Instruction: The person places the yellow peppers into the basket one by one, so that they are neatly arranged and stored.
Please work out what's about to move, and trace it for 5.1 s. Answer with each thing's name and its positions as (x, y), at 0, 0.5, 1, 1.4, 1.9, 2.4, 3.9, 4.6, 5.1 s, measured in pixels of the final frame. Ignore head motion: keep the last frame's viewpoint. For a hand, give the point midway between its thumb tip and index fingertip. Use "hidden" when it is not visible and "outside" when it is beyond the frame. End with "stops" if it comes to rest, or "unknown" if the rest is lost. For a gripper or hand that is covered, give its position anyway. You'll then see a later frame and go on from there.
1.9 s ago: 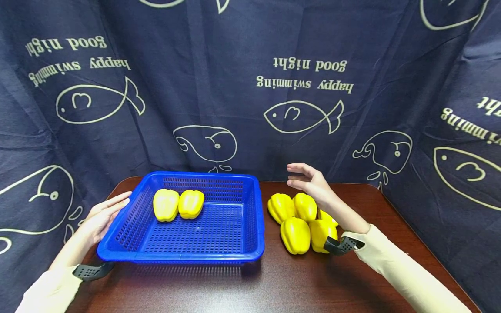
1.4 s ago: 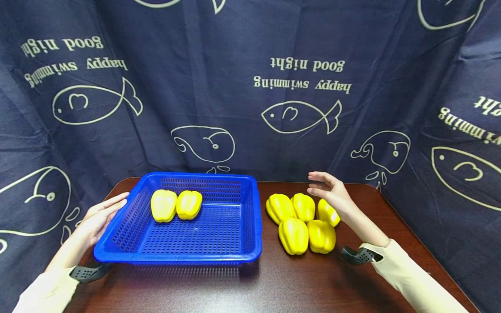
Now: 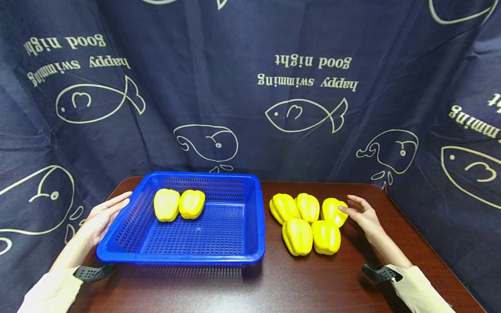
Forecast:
yellow bell pepper: (334, 212) (334, 212) (335, 211) (335, 211) (336, 212) (342, 208) (310, 191) (270, 184) (244, 185)
right hand: (346, 203) (341, 207) (340, 209) (340, 210) (341, 211) (349, 205) (320, 187) (283, 178) (256, 178)

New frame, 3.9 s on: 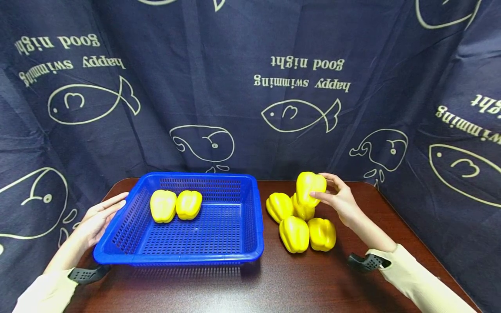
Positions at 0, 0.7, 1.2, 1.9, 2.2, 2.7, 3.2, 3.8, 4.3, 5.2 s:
yellow bell pepper: (310, 189) (274, 183) (248, 184) (223, 189) (219, 189) (214, 195) (214, 202) stops
right hand: (316, 185) (280, 177) (254, 177) (228, 182) (222, 183) (217, 189) (217, 196) (216, 199) (217, 199) (222, 193)

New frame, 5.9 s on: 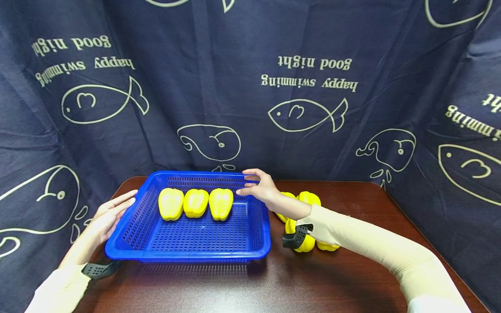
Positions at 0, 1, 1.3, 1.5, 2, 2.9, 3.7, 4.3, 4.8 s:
yellow bell pepper: (328, 246) (328, 246) (328, 246) (328, 246) (328, 246) (328, 246) (330, 233) stops
right hand: (240, 183) (273, 184) (289, 185) (301, 187) (331, 193) (336, 217) (333, 226) (333, 232) (334, 233)

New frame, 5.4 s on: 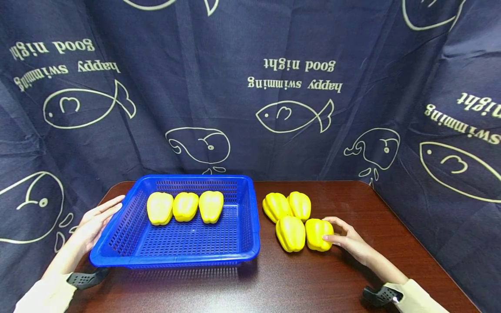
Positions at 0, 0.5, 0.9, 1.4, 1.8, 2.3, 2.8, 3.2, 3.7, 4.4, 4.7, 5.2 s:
yellow bell pepper: (319, 235) (324, 233) (327, 226) (321, 220) (312, 214) (292, 210) (267, 208) (248, 209) (225, 210) (192, 215) (182, 214) (165, 217)
right hand: (324, 231) (330, 229) (332, 222) (327, 216) (318, 209) (297, 205) (273, 202) (253, 203) (230, 202) (198, 206) (186, 207) (168, 208)

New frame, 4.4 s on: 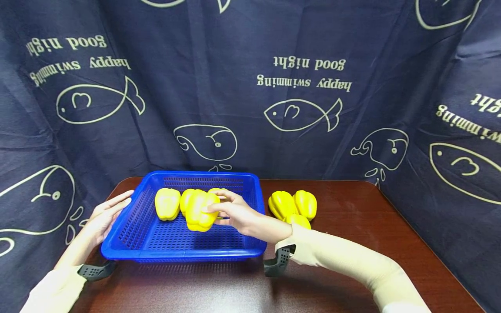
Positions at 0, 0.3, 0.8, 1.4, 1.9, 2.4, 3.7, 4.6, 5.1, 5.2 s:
yellow bell pepper: (201, 211) (191, 211) (174, 213) (162, 219) (159, 225) (157, 227) (154, 231) stops
right hand: (207, 203) (195, 204) (177, 204) (163, 211) (157, 218) (155, 220) (159, 225) (178, 204) (193, 194) (197, 192)

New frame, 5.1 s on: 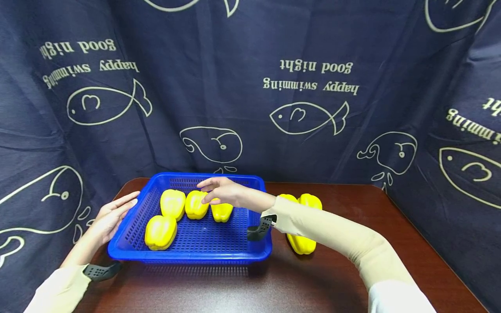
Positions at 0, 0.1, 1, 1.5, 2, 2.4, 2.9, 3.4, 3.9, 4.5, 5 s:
right hand: (198, 196) (202, 193) (243, 175) (264, 178) (282, 187) (295, 200) (310, 215) (313, 223) (309, 226) (303, 230) (303, 232)

